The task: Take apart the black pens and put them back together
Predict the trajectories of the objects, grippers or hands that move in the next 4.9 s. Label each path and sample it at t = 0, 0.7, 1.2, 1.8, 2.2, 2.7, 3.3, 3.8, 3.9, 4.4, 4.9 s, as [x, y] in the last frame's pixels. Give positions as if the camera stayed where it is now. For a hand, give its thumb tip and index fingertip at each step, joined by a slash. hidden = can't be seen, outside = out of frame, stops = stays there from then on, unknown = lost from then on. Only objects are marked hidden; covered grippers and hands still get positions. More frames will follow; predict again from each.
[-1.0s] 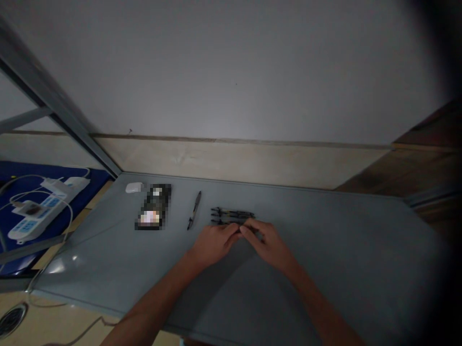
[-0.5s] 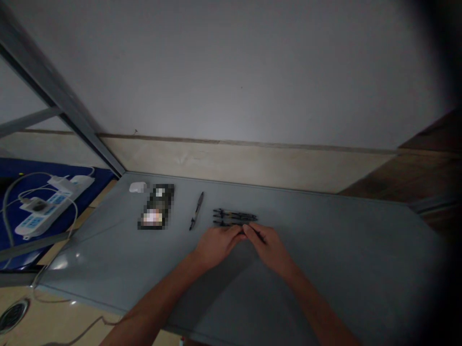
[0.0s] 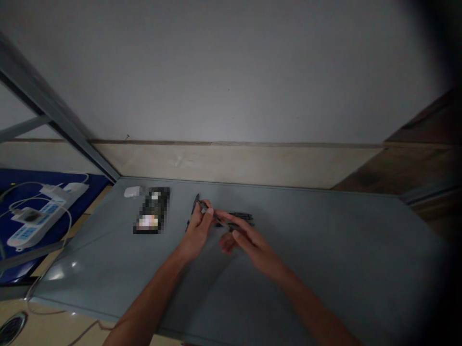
black pen: [219, 218] [248, 225] [263, 227] [264, 227] [267, 224] stops
right hand: [235, 230]/[225, 217] [264, 211]/[253, 224] [282, 202]/[276, 219] [281, 202]/[273, 217] [286, 200]/[277, 214] [285, 203]/[287, 223] [288, 202]/[287, 221] [286, 204]/[287, 221] [284, 204]/[286, 221] [288, 204]/[288, 219] [291, 206]/[291, 221]

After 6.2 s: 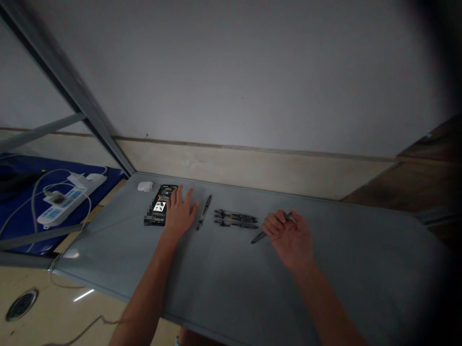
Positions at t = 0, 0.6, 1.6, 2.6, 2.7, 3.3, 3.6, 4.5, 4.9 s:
left hand: [196, 202]/[192, 188] [188, 203]/[179, 190] [190, 205]/[182, 194] [191, 204]/[183, 192] [194, 203]/[187, 190] [215, 213]/[215, 198] [207, 209]/[200, 194] [201, 202]/[197, 188] [204, 203]/[199, 189]

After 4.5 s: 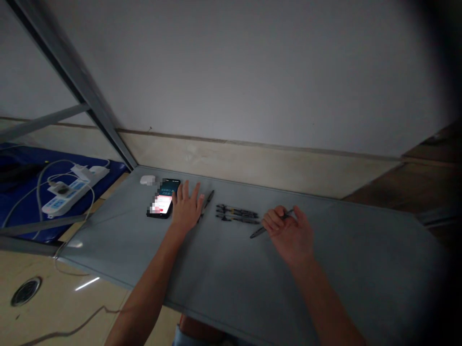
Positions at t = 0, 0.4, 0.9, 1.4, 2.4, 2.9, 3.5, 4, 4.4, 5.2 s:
black pen: [271, 224] [275, 223] [274, 223] [269, 228] [230, 212] [201, 196] [203, 203] stops
left hand: [203, 197]/[199, 183] [206, 198]/[201, 184] [208, 199]/[206, 184] [235, 220]/[239, 214] [231, 207]/[225, 212] [207, 192]/[210, 190] [202, 196]/[199, 186] [200, 202]/[193, 190] [200, 201]/[192, 191] [235, 229]/[237, 217]
right hand: [293, 204]/[286, 216] [297, 204]/[289, 216] [296, 203]/[287, 215] [274, 205]/[266, 210] [234, 230]/[237, 228] [233, 230]/[234, 228] [246, 219]/[244, 226] [250, 216]/[246, 222] [252, 215]/[248, 222] [245, 225]/[247, 227]

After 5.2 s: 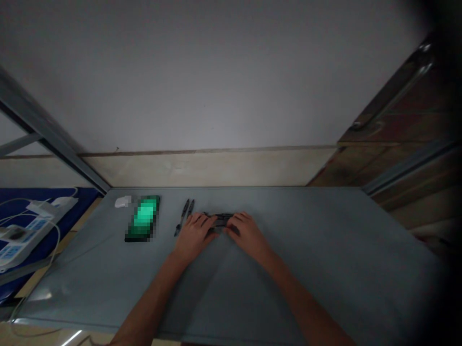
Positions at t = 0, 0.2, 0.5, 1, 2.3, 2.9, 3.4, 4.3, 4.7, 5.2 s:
black pen: [220, 227] [221, 230] [221, 230] [217, 229] [218, 227] [218, 226] [218, 225] [207, 228] [204, 227] [210, 229]
black pen grip section: hidden hidden hidden hidden hidden hidden hidden [249, 207] [247, 211] [236, 211]
left hand: [217, 234]/[218, 221] [220, 237]/[217, 232] [218, 232]/[216, 230] [216, 230]/[214, 228] [219, 233]/[219, 230] [221, 233]/[221, 229] [218, 230]/[219, 226] [217, 226]/[209, 236] [213, 224]/[208, 234] [217, 230]/[219, 229]
right hand: [226, 228]/[228, 230] [226, 227]/[227, 225] [224, 231]/[223, 229] [223, 231]/[221, 231] [227, 223]/[227, 231] [225, 227]/[221, 223] [228, 223]/[222, 224] [249, 208]/[246, 200] [248, 211]/[246, 212] [230, 217]/[227, 224]

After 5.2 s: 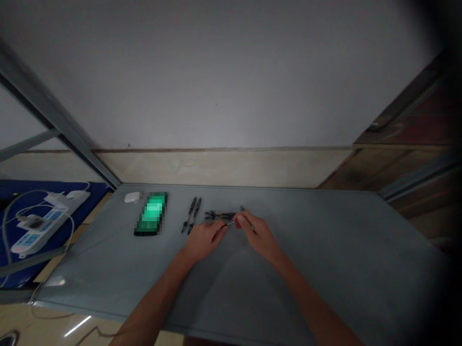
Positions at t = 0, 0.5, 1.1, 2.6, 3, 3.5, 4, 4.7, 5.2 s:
black pen: [220, 227] [219, 229] [205, 222] [206, 221] [203, 219] stops
left hand: [225, 229]/[226, 228] [227, 232]/[228, 230] [214, 213]/[212, 227] [216, 214]/[217, 224] [214, 211]/[212, 224] [212, 211]/[207, 228] stops
right hand: [239, 217]/[235, 223] [230, 223]/[235, 236] [243, 214]/[242, 224] [242, 213]/[243, 229] [237, 218]/[236, 227] [238, 217]/[237, 222] [238, 217]/[237, 221] [239, 217]/[237, 222] [238, 217]/[238, 227]

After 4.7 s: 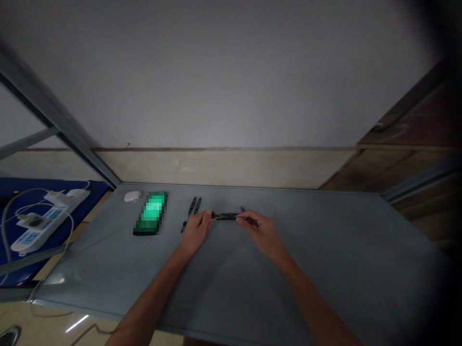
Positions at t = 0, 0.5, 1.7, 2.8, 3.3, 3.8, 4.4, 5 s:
black pen: [201, 221] [201, 222] [202, 221] [201, 221] [201, 221] [202, 222] [204, 222] [213, 230]
left hand: [210, 211]/[206, 227] [211, 211]/[209, 227] [212, 212]/[211, 227] [211, 212]/[211, 227] [212, 212]/[213, 226] [213, 214]/[214, 224] [216, 217]/[216, 223] [223, 228]/[222, 232]

